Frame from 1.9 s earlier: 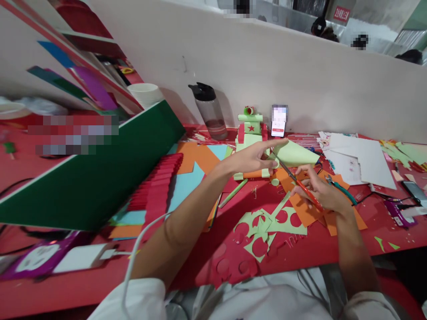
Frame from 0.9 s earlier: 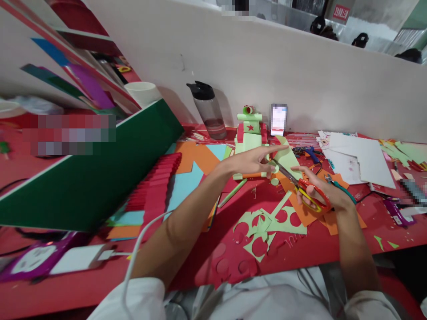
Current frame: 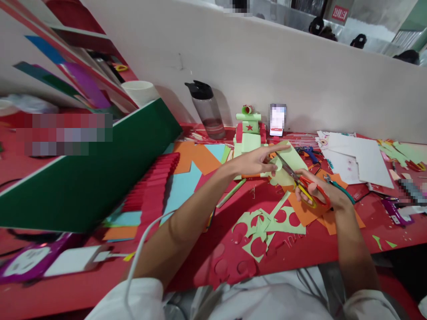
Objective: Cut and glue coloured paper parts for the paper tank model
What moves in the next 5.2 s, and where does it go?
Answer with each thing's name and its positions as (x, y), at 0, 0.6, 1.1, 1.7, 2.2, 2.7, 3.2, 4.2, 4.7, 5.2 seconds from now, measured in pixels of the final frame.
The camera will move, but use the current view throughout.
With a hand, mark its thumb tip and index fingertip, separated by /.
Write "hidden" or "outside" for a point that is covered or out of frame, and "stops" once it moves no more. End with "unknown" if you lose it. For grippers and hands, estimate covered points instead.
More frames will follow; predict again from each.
scissors with red and yellow handles: (301, 183) (298, 181) (301, 174) (294, 173) (293, 175) (295, 174) stops
light green paper sheet: (288, 164) (287, 164) (285, 160) (296, 153) (296, 155) (295, 154) (299, 157) (292, 159) (292, 162) (293, 165)
left hand: (280, 169)/(292, 147) (279, 172)/(293, 152) (278, 144)/(281, 126) (290, 146)/(282, 156) (291, 147)/(283, 158) (288, 148)/(282, 156) (288, 150)/(281, 158) (287, 152)/(280, 159) (285, 155)/(279, 163) (284, 155)/(278, 163)
right hand: (305, 184)/(288, 177) (295, 187)/(287, 180) (301, 176)/(289, 172) (287, 176)/(283, 168) (285, 176)/(282, 170) (292, 180)/(285, 170) (289, 176)/(288, 172) (287, 176)/(287, 172) (287, 181)/(288, 174) (287, 178)/(290, 176)

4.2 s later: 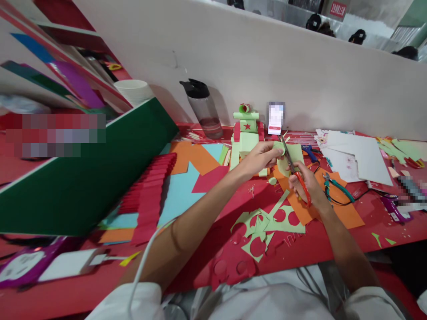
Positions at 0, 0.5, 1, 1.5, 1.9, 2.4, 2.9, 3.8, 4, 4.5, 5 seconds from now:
light green paper sheet: (291, 157) (290, 161) (292, 164) (293, 164) (284, 166) (283, 165) (284, 161) (280, 158) stops

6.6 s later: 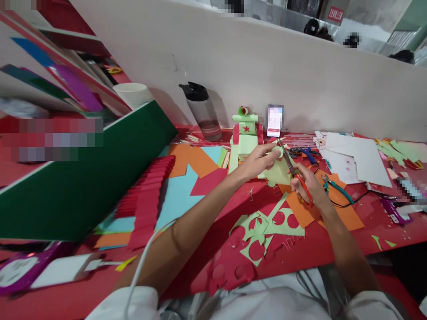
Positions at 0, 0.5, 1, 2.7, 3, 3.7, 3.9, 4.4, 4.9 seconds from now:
scissors with red and yellow handles: (296, 174) (296, 174) (302, 170) (316, 185) (315, 186) (325, 186) stops
light green paper sheet: (277, 168) (276, 169) (282, 164) (232, 187) (222, 188) (214, 189) stops
small green paper circle: (278, 152) (277, 153) (275, 153) (209, 160) (224, 161) (256, 164) (264, 165) (287, 172) (292, 172)
orange paper tube: hidden hidden hidden (272, 155) (272, 155) (272, 155) (272, 155) (272, 155) (273, 164)
left hand: (284, 151)/(277, 160) (281, 153)/(274, 160) (279, 152)/(271, 159) (216, 165)/(199, 143) unknown
right hand: (288, 178)/(288, 175) (290, 181)/(287, 176) (292, 173)/(294, 170) (318, 188)/(311, 183) (316, 188)/(311, 183) (294, 177)/(292, 176) (280, 181)/(280, 175) (288, 172)/(289, 172) (293, 170)/(293, 172)

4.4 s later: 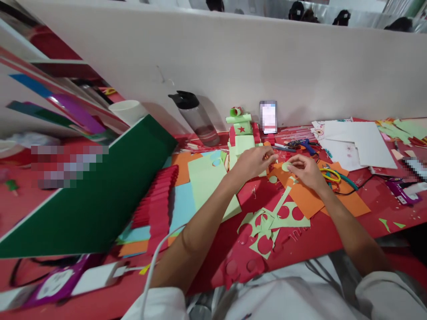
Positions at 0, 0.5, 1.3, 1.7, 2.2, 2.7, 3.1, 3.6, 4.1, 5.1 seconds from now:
small green paper circle: (286, 166) (291, 165) (281, 167) (269, 178) (271, 177) (270, 177) (270, 177) (270, 177) (271, 177) (272, 195)
orange paper tube: (268, 148) (269, 159) (272, 177) (272, 184) (273, 184) (273, 184) (271, 183) (272, 183) (272, 183) hidden
left hand: (276, 156)/(272, 160) (277, 148)/(276, 143) (282, 183)/(281, 177) (279, 187)/(280, 174) stops
right hand: (286, 166)/(287, 165) (291, 163)/(292, 165) (287, 168)/(282, 169) (275, 182)/(267, 183) (278, 182)/(271, 183) (276, 182)/(269, 177) (275, 183)/(267, 183) (274, 183)/(268, 177) (272, 183)/(268, 180) (271, 190)/(273, 193)

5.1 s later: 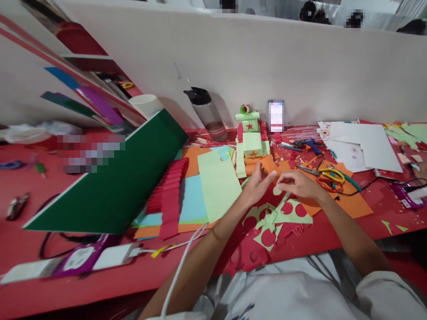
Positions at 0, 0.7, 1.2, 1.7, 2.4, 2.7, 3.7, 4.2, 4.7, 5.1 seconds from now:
light green paper sheet: (219, 183) (217, 177) (227, 196) (258, 192) (288, 185) (290, 187) (280, 187) (280, 187) (280, 187) (285, 186)
small green paper circle: (277, 190) (290, 163) (265, 175) hidden hidden hidden hidden hidden (274, 164) (287, 164)
green and orange paper tank body: (252, 153) (252, 153) (252, 153) (252, 153) (252, 153) (252, 153) (258, 150) (232, 143) (214, 157) (214, 155)
right hand: (277, 186)/(278, 189) (289, 159)/(289, 162) (258, 176)/(264, 179) (280, 183)/(284, 184) (302, 178)/(304, 180) (307, 174)/(308, 177) (275, 152)/(279, 157) (255, 160)/(261, 166) (270, 159)/(272, 163) (282, 161)/(284, 165)

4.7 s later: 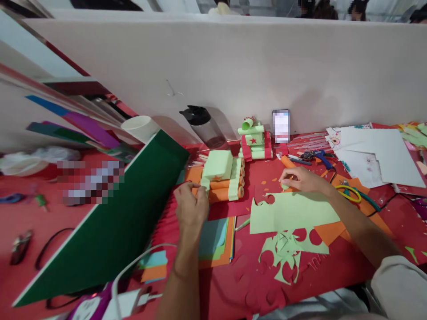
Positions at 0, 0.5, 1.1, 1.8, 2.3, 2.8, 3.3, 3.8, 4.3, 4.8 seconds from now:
light green paper sheet: (294, 212) (298, 211) (296, 214) (298, 210) (331, 191) (310, 201) (301, 208) (304, 209) (292, 217) (288, 214)
small green paper circle: (285, 187) (298, 185) (292, 193) hidden hidden hidden hidden hidden hidden hidden
small green paper circle: hidden hidden hidden hidden (287, 195) (274, 189) (261, 182) stops
left hand: (201, 187)/(200, 185) (270, 207)/(269, 193) (280, 205)/(276, 192) (281, 199)/(276, 201) (285, 206)/(290, 195) (264, 193)/(267, 180) (261, 195)/(271, 189) (258, 201)/(260, 196) (244, 194)/(250, 179) (265, 200)/(262, 195)
right hand: (280, 182)/(282, 185) (293, 181)/(295, 186) (292, 200)/(291, 203) (294, 200)/(294, 203) (339, 187)/(338, 186) (318, 195)/(318, 195) (301, 198)/(302, 200) (304, 195)/(304, 199) (291, 201)/(291, 205) (282, 193)/(283, 196)

